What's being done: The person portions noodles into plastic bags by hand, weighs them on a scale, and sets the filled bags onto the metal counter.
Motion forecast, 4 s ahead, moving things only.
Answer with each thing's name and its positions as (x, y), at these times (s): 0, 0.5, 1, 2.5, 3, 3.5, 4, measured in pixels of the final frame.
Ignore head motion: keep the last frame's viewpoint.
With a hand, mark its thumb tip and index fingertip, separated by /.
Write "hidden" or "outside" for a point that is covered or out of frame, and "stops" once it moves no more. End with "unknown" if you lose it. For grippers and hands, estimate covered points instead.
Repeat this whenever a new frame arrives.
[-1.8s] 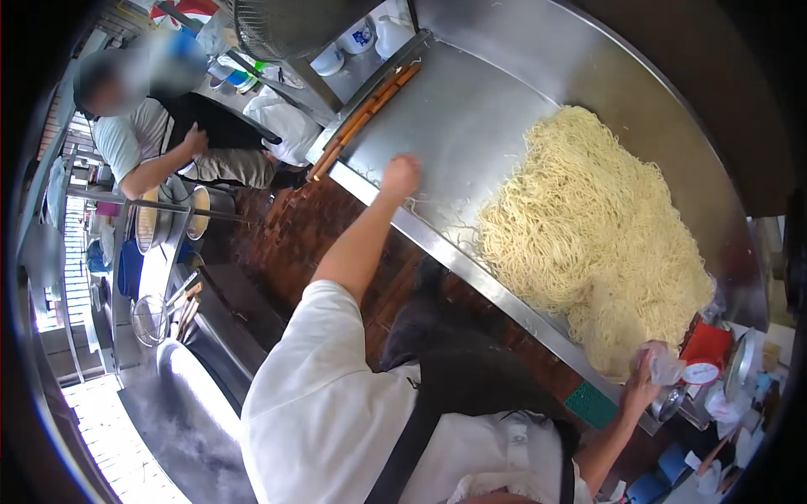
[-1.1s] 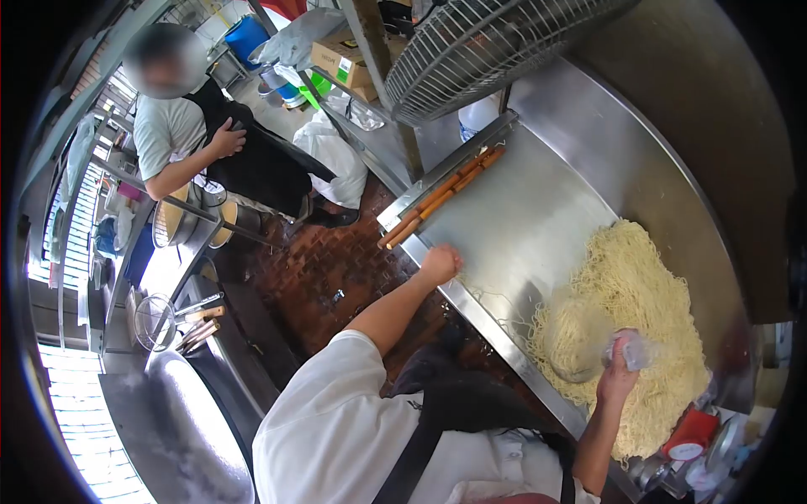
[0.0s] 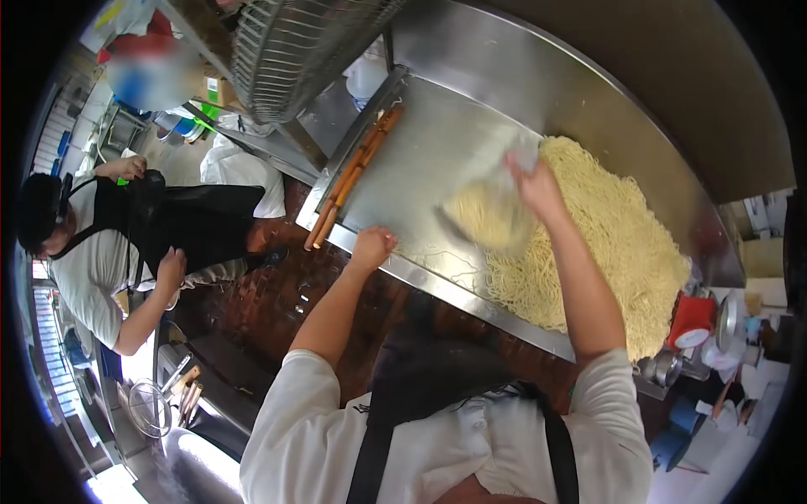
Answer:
filled plastic bag of noodles: (488, 212) (473, 107) stops
clear plastic bag with a label: hidden hidden hidden hidden hidden (742, 380) (698, 373)
left hand: (395, 238)/(389, 238) (515, 274)/(500, 257) (548, 268)/(541, 260) (662, 341)/(672, 317) (668, 341)/(678, 318) (695, 340)/(688, 331) (688, 368)/(686, 354)
right hand: (505, 154)/(507, 158) (573, 301)/(578, 282) (609, 355)/(610, 343) (731, 377)/(737, 376) (741, 371)/(739, 373) (735, 394)/(738, 381) (705, 388)/(709, 386)

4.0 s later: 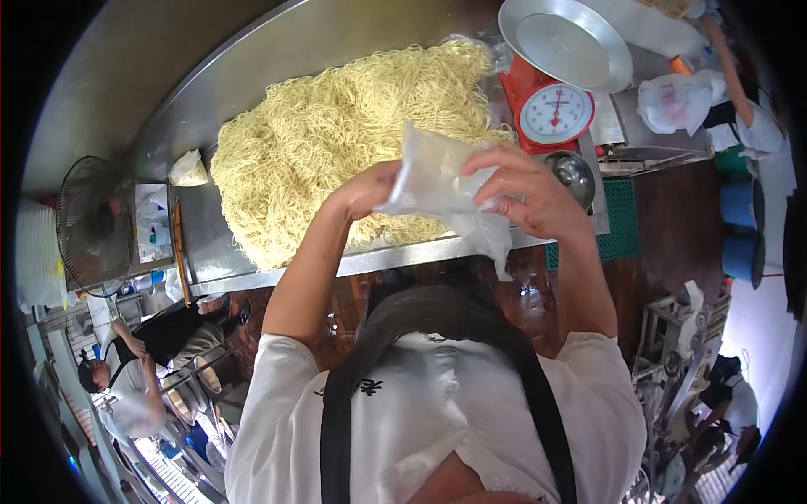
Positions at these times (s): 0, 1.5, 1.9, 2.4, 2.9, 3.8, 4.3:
clear plastic bag with a label: (448, 189) (412, 151) (412, 152) (379, 184) (181, 223) (193, 289) (201, 272)
left hand: (418, 199)/(427, 172) (403, 199)/(400, 178) (405, 195)/(402, 172) (303, 175)/(307, 169) (168, 255)/(169, 243) (183, 278)/(174, 273) (183, 263)/(175, 257)
right hand: (490, 209)/(484, 199) (479, 120)/(483, 83) (468, 121)/(468, 86) (466, 119)/(466, 96) (270, 239)/(249, 219) (245, 180)/(234, 152) (235, 174)/(231, 141)

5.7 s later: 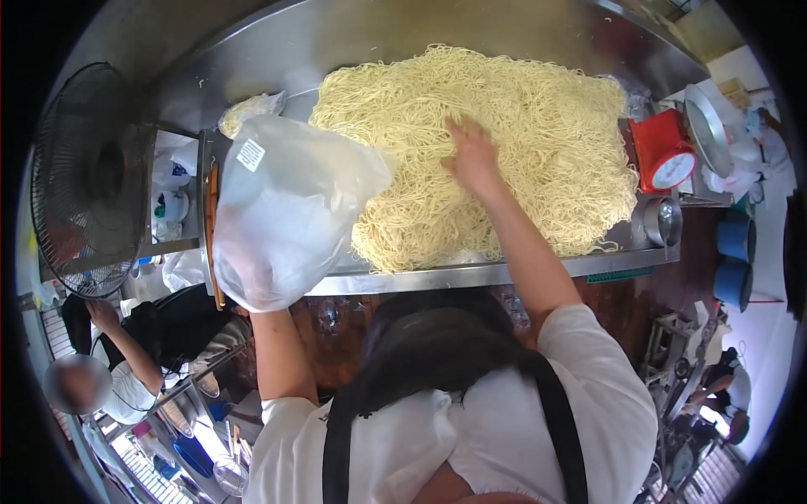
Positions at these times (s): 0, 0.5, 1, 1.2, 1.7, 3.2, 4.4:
clear plastic bag with a label: (290, 208) (297, 203) (304, 208) (300, 199) (289, 220) (351, 128) (279, 230)
handful of yellow noodles: (435, 145) (425, 137) (414, 129) (423, 136) (426, 150) (363, 127) (330, 176)
left hand: (253, 217)/(238, 202) (249, 221)/(234, 205) (251, 226)/(237, 210) (245, 221)/(231, 204) (240, 227)/(225, 211) (384, 171)/(379, 169) (281, 210)/(281, 184)
right hand: (460, 153)/(453, 120) (462, 145)/(455, 118) (454, 158)/(435, 139) (453, 160)/(447, 152) (427, 183)/(416, 147) (362, 127)/(362, 110) (396, 165)/(388, 140)

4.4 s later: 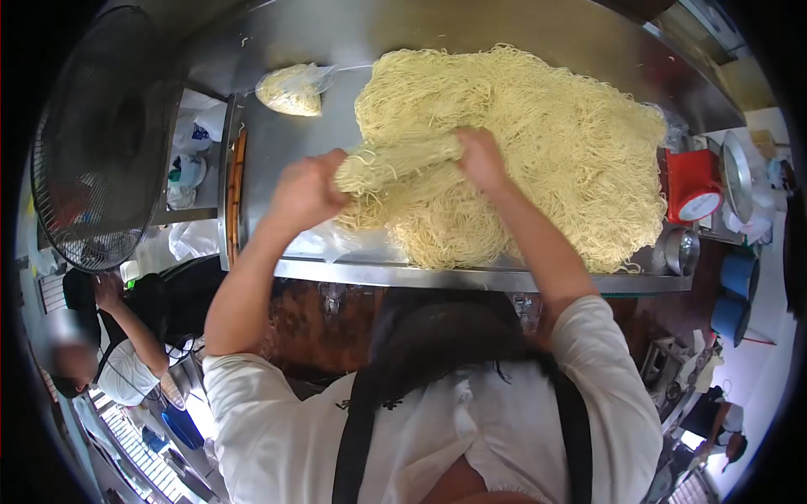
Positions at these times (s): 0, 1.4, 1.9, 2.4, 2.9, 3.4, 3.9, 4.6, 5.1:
clear plastic bag with a label: (338, 217) (343, 197) (334, 235) (285, 260) (322, 193) (309, 208) (328, 214) (328, 250) (328, 224)
left hand: (342, 195)/(346, 166) (331, 205)/(327, 198) (339, 212)/(336, 195) (281, 232)/(279, 204) (330, 214)/(318, 198) (344, 214)/(350, 217) (321, 199)/(311, 180) (324, 228)/(323, 213) (322, 237)/(305, 217)
right hand: (456, 161)/(451, 134) (392, 205)/(375, 195) (379, 198)/(360, 169) (469, 114)/(469, 91) (448, 115)/(446, 113) (318, 179)/(323, 188) (384, 199)/(373, 190) (419, 120)/(417, 106) (497, 75)/(493, 52)

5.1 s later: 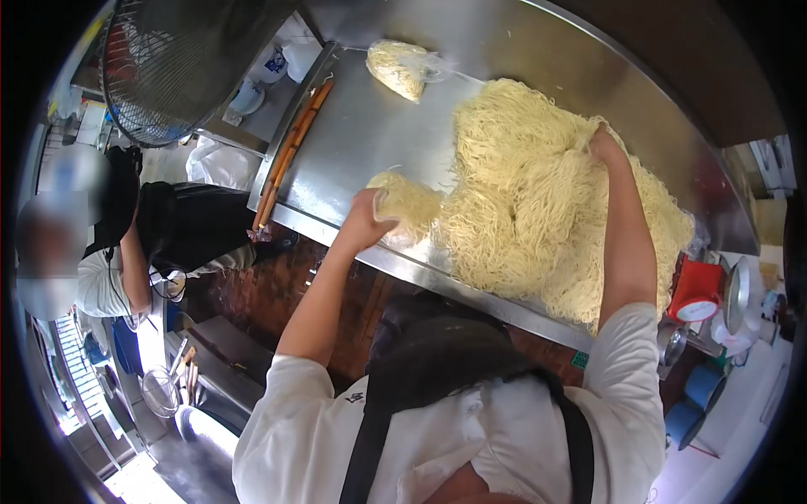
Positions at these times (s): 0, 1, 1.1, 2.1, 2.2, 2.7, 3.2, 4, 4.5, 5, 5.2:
clear plastic bag with a label: (405, 208) (407, 207) (406, 206) (555, 237) (645, 267) (756, 335) (750, 333) (741, 371) (581, 322) (530, 247) (521, 228)
left hand: (394, 218)/(385, 192) (375, 198)/(378, 200) (367, 189)/(367, 184) (506, 193)/(517, 187) (637, 201)/(637, 200) (761, 319)/(759, 313) (768, 311)/(764, 306) (763, 353)/(760, 350) (585, 288)/(587, 292) (531, 190)/(541, 199) (523, 165)/(530, 173)
right hand: (589, 143)/(592, 121) (429, 202)/(429, 174) (439, 194)/(438, 161) (617, 236)/(610, 222) (704, 263)/(698, 248) (771, 343)/(773, 335) (669, 397)/(674, 386) (744, 380)/(749, 371) (580, 308)/(578, 289) (659, 197)/(657, 175) unknown

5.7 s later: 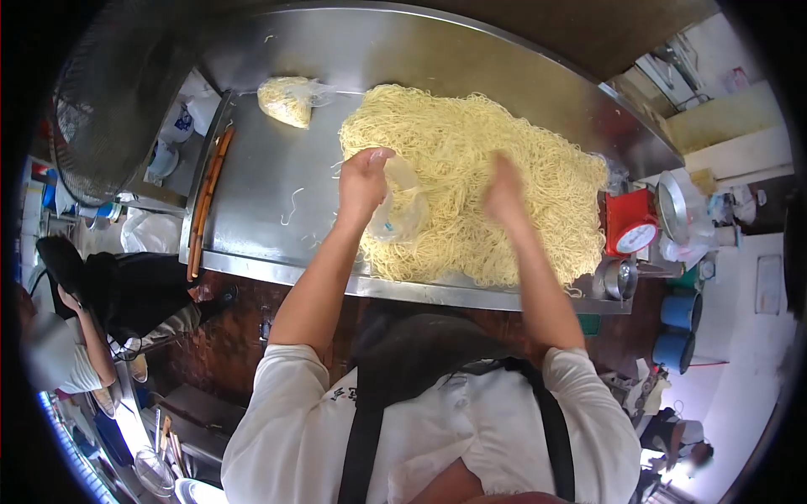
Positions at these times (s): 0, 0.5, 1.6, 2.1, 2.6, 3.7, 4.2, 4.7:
clear plastic bag with a label: (397, 204) (403, 203) (586, 239) (715, 246) (691, 229) (583, 291) (546, 249) (543, 264)
left hand: (383, 154)/(392, 157) (372, 160)/(382, 165) (638, 186)/(629, 189) (708, 199)/(706, 204) (711, 192)/(704, 192) (612, 256)/(606, 256) (539, 232)/(539, 229) (522, 234)/(521, 238)
right hand: (495, 190)/(496, 153) (603, 91)/(590, 83) (597, 212)/(599, 189) (729, 273)/(732, 270) (647, 333)/(651, 330) (581, 271)/(579, 265) (555, 273)/(575, 249) (542, 253)/(537, 248)

